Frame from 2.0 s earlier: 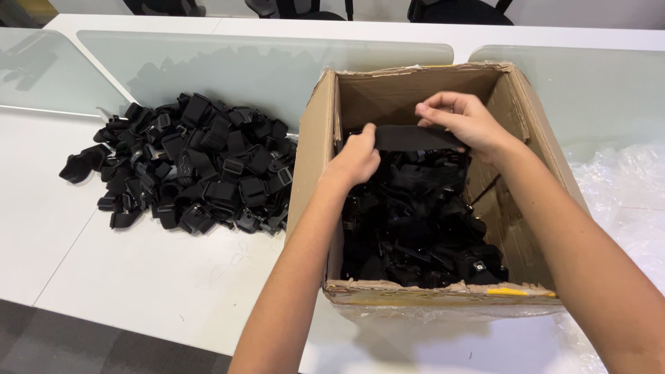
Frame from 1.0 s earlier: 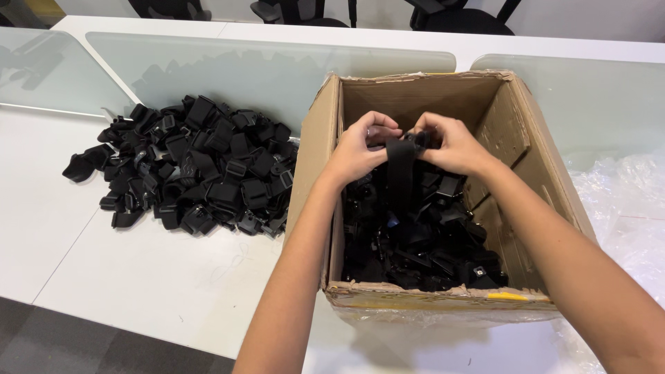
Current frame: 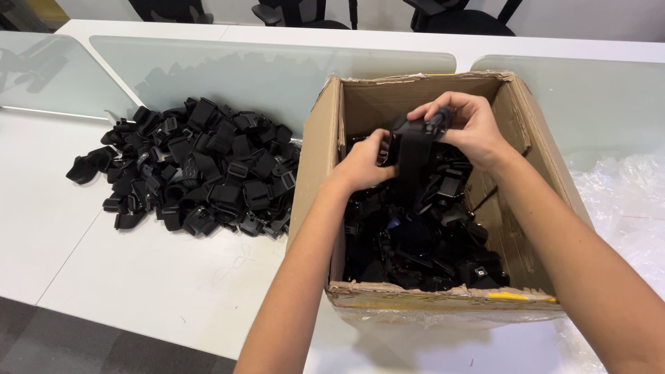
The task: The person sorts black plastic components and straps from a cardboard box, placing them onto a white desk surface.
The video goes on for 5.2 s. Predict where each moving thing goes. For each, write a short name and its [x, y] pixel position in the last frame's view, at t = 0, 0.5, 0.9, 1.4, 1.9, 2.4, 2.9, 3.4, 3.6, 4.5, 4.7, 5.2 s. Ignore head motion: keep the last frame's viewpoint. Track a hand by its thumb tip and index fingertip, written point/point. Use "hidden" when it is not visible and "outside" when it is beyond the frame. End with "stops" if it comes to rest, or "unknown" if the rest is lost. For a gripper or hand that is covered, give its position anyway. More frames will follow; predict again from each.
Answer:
black head strap with plastic mount: [415, 143] [429, 128] [427, 124] [417, 133] [412, 140] [403, 153] [398, 156] [405, 153] [410, 152] [392, 148] stops
left hand: [401, 171]/[391, 138] [397, 140]/[377, 160] [377, 127]/[389, 149] [405, 169]/[398, 161] [406, 154]/[401, 160] [397, 128]/[402, 149] [397, 136]/[399, 153] [397, 126]/[398, 120] [399, 146]/[394, 104] [364, 118]/[387, 128] [361, 116]/[386, 128] [395, 133]/[394, 131]
right hand: [424, 131]/[432, 121] [445, 105]/[458, 96] [448, 96]/[462, 88] [445, 102]/[450, 95] [427, 120]/[433, 111] [414, 157]/[416, 141] [421, 160]/[410, 128] [417, 141]/[407, 114] [421, 138]/[414, 108] [438, 133]/[428, 127] [420, 150]/[421, 135] [398, 151]/[399, 139]

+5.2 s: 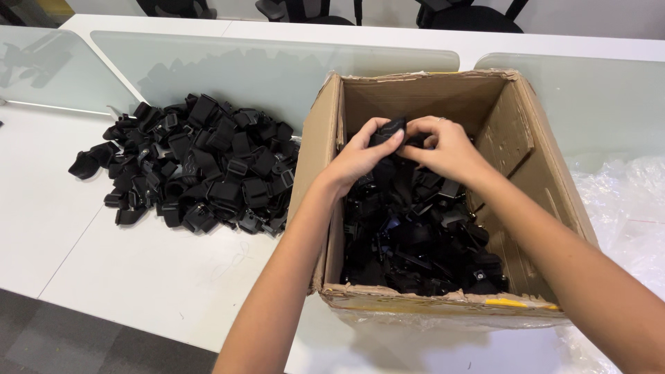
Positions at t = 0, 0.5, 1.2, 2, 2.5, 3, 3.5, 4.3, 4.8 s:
black head strap with plastic mount: [392, 143] [392, 135] [348, 89] [239, 179] hidden hidden hidden hidden hidden
black head strap with plastic mount: hidden hidden hidden hidden [397, 207] [399, 205] [415, 183] [415, 149] [428, 155]
left hand: [398, 133]/[398, 131] [395, 132]/[395, 116] [356, 102]/[344, 96] [251, 172]/[232, 177] [381, 115]/[382, 111] [387, 195]/[396, 178] [403, 216]/[407, 167] [407, 172]/[393, 159] [400, 167]/[388, 148]
right hand: [401, 152]/[402, 139] [406, 129]/[390, 154] [428, 102]/[409, 119] [402, 158]/[404, 142] [402, 223]/[390, 196] [422, 248]/[409, 221] [433, 190]/[422, 173] [444, 139]/[436, 131] [456, 121]/[469, 120]

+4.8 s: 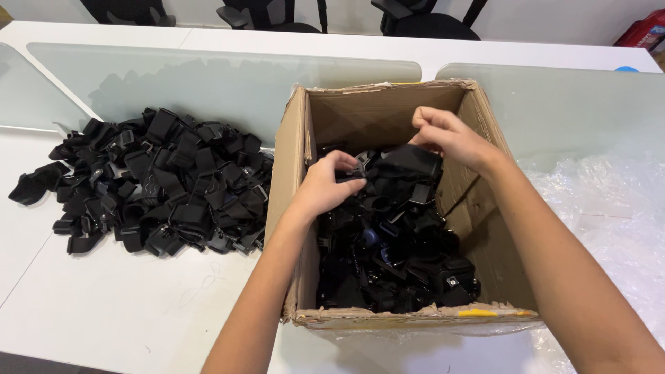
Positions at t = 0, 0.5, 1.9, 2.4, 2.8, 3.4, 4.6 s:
black head strap with plastic mount: [393, 169] [372, 170] [404, 151] [366, 124] [324, 125] [191, 157] [190, 181]
left hand: [366, 182]/[354, 163] [360, 167]/[356, 160] [352, 176]/[368, 158] [350, 141]/[344, 122] [335, 135]/[310, 112] [202, 165]/[163, 155] [371, 173]/[381, 148]
right hand: [417, 135]/[429, 134] [382, 155]/[383, 147] [434, 133]/[406, 109] [387, 122]/[379, 100] [339, 169]/[351, 116] [312, 198]/[305, 156] [367, 234]/[352, 214]

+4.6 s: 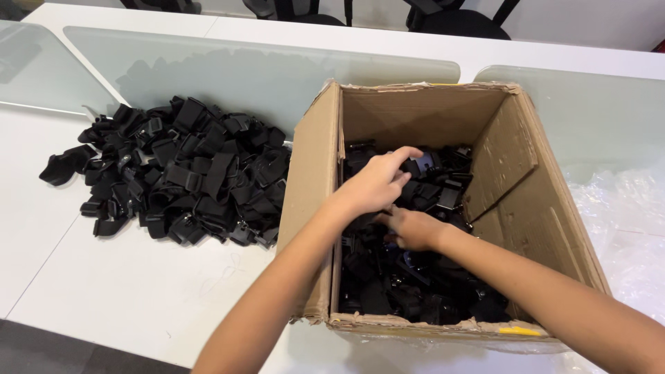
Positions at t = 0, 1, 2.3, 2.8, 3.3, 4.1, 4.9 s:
black head strap with plastic mount: [382, 214] [409, 178] [408, 150] [410, 154] [403, 167] [422, 150] [424, 142]
left hand: [407, 176]/[420, 151] [404, 193]/[399, 162] [392, 165]/[384, 143] [389, 173]/[402, 167] [393, 182]/[401, 166] [382, 167]/[368, 139] [394, 184]/[370, 132]
right hand: [391, 237]/[376, 215] [414, 159]/[406, 163] [429, 132]/[417, 139] [432, 136]/[421, 142] [400, 180]/[422, 172] [454, 131]/[463, 132] [448, 168]/[464, 108]

